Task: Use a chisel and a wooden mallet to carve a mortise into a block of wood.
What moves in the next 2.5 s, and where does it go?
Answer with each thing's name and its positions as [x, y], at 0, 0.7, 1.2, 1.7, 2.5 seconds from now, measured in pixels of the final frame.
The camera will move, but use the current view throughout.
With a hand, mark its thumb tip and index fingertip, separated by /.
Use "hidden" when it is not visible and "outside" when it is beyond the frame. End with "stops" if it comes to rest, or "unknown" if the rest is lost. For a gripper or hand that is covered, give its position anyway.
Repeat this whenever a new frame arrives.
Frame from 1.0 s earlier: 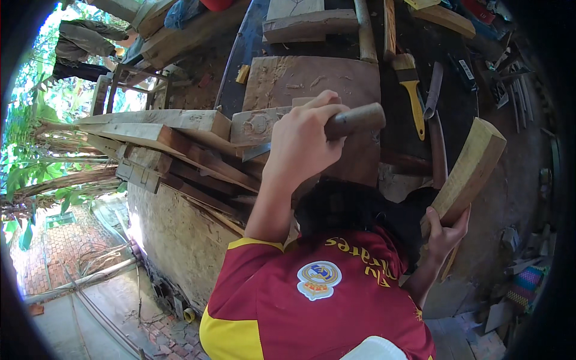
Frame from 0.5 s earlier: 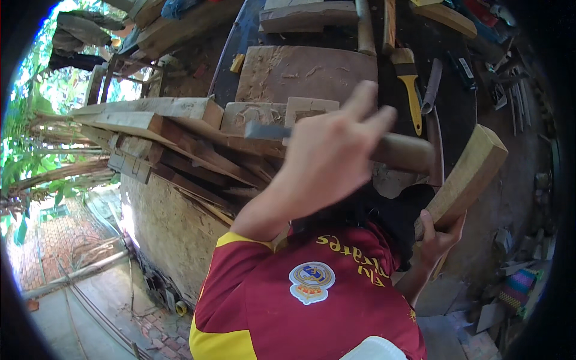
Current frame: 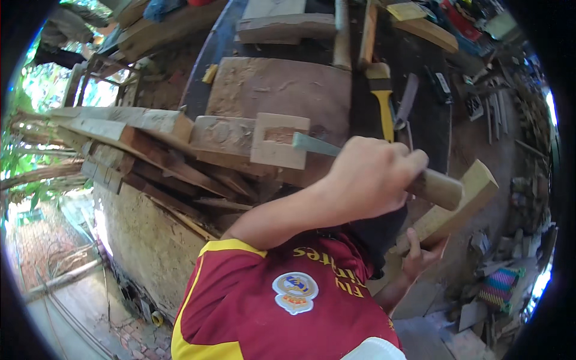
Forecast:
wooden-handled chisel: [416, 182] [372, 172] [177, 236] [408, 170] [409, 160]
wooden block mallet: [452, 212] [456, 204] [453, 202] [454, 216] [497, 249]
left hand: [400, 185]/[413, 168] [384, 186]/[390, 153] [234, 306]/[276, 223] [410, 171]/[401, 160] [397, 166]/[395, 152]
right hand: [412, 229]/[443, 219] [413, 228]/[443, 215] [416, 226]/[444, 215] [422, 230]/[452, 223] [473, 237]/[489, 238]

